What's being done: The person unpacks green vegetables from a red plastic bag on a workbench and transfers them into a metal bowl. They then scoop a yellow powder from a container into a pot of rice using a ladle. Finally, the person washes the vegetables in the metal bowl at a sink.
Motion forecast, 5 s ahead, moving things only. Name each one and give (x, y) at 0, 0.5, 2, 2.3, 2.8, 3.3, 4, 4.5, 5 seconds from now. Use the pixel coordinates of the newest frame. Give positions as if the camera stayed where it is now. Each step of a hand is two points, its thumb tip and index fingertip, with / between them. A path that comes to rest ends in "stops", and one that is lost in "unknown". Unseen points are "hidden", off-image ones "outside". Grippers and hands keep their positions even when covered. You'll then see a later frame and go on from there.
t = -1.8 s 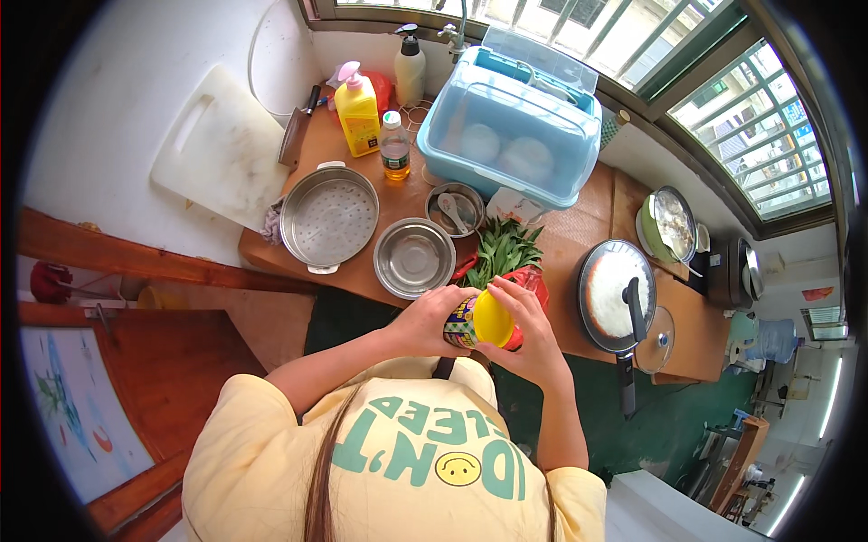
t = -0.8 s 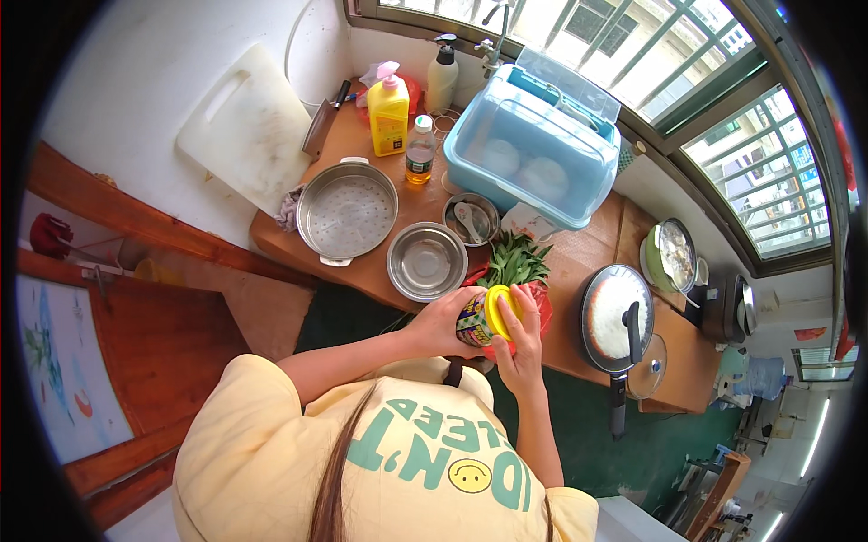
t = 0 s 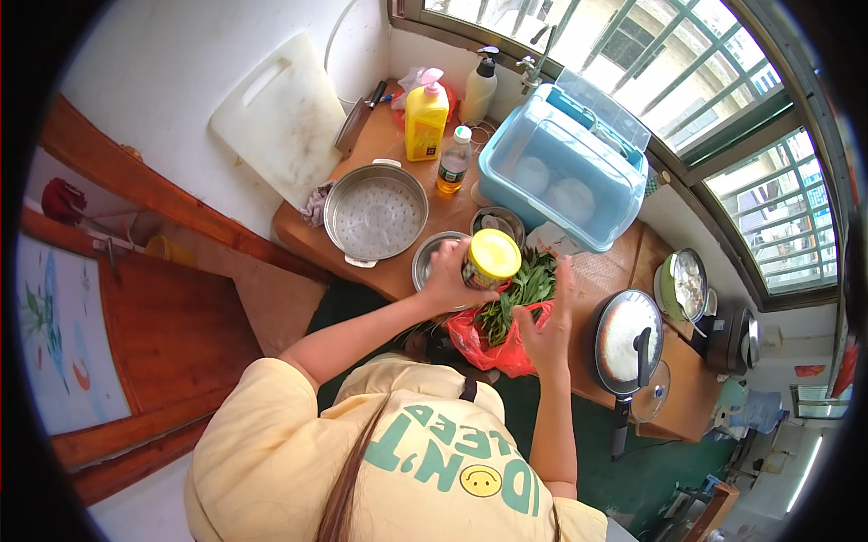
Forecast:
printed seasoning can: (484, 267) (457, 203) stops
yellow plastic lid: (495, 253) (466, 190) (455, 188) stops
red plastic bag: (496, 346) (496, 346) (512, 348) (507, 344) (508, 348) (503, 343) (518, 351) (510, 344) (504, 344)
shiny steel bowl: (437, 260) (437, 260) (437, 260) (437, 260) (437, 260) (437, 260) (452, 277) (437, 272) (438, 270)
left hand: (492, 295)/(482, 242) (465, 213)/(450, 183) (465, 336)/(471, 326) (452, 331)/(460, 317) (461, 332)/(464, 326) (404, 281)/(401, 284) (429, 289)/(430, 284) (416, 284)/(417, 282) (442, 329)/(442, 326)
right hand: (516, 309)/(558, 266) (538, 387)/(550, 375) (529, 360)/(535, 350) (521, 348)/(529, 345) (530, 349)/(533, 347) (522, 344)/(526, 343) (490, 329)/(492, 330) (531, 332)/(536, 327) (506, 300)/(547, 303)

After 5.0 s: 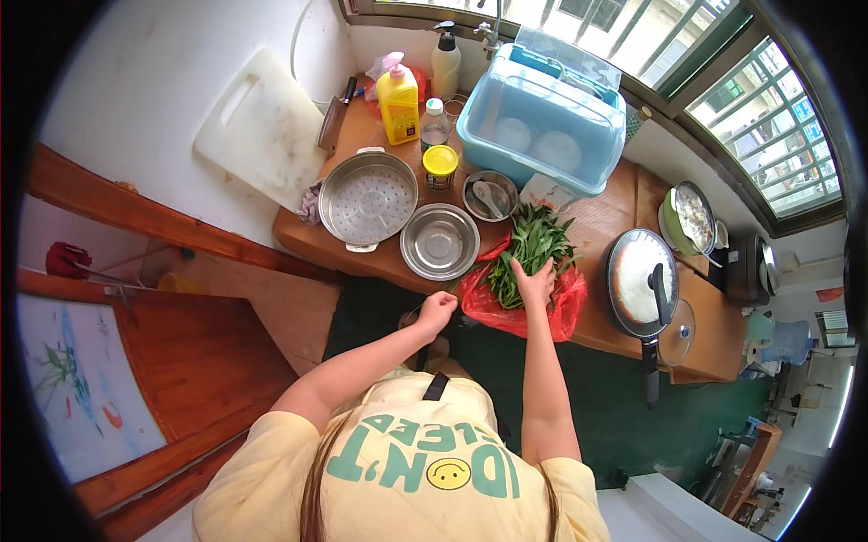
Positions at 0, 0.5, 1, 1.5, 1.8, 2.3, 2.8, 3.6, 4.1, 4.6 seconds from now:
red plastic bag: (521, 306) (524, 307) (531, 305) (525, 310) (525, 310) (525, 310) (524, 294) (530, 290) (528, 297) (527, 301)
bunch of leafy green vegetables: (532, 253) (542, 260) (558, 271) (552, 270) (549, 263) (538, 235) (452, 209) (369, 189) (376, 189) (376, 189)
few loose green stalks: hidden hidden hidden hidden hidden hidden (517, 284) (527, 278) (539, 279) (555, 277)
left hand: (456, 300)/(456, 298) (472, 320)/(472, 311) (498, 295)/(505, 286) (536, 261)/(529, 268) (555, 266)/(552, 264) (529, 237)/(542, 247) (417, 211)/(445, 212) (367, 193)/(364, 189) (427, 256)/(422, 229) (519, 290)/(532, 262)
right hand: (514, 262)/(556, 259) (539, 267)/(553, 257) (566, 279)/(566, 274) (547, 283)/(556, 277) (548, 272)/(551, 268) (553, 257)/(553, 244) (540, 289)/(548, 285) (553, 280)/(557, 275) (567, 271)/(572, 270) (571, 273)/(575, 269)

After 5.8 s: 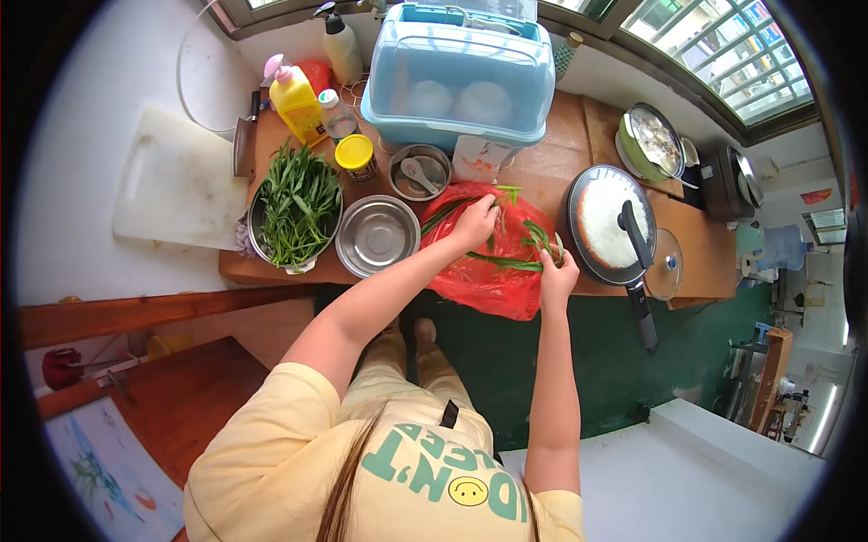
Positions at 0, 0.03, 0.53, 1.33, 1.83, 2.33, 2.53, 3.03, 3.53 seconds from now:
bunch of leafy green vegetables: (297, 206) (297, 206) (297, 206) (297, 206) (297, 206) (297, 206) (297, 206) (302, 203) (275, 207)
few loose green stalks: (518, 244) (517, 243) (325, 229) hidden hidden hidden hidden hidden hidden
left hand: (492, 216)/(492, 213) (490, 211)/(492, 212) (326, 209)/(333, 208) (284, 204)/(279, 194) (289, 227)/(273, 210) (292, 213)/(278, 200) (294, 214)/(283, 202) (291, 219)/(285, 205) (255, 222)/(254, 208)
right hand: (544, 251)/(545, 249) (541, 246)/(543, 243) (340, 248)/(345, 225) (520, 256)/(530, 256) (529, 252)/(532, 250) (410, 203)/(409, 207) (339, 208)/(344, 206) (338, 255)/(342, 266) (332, 254)/(335, 257)

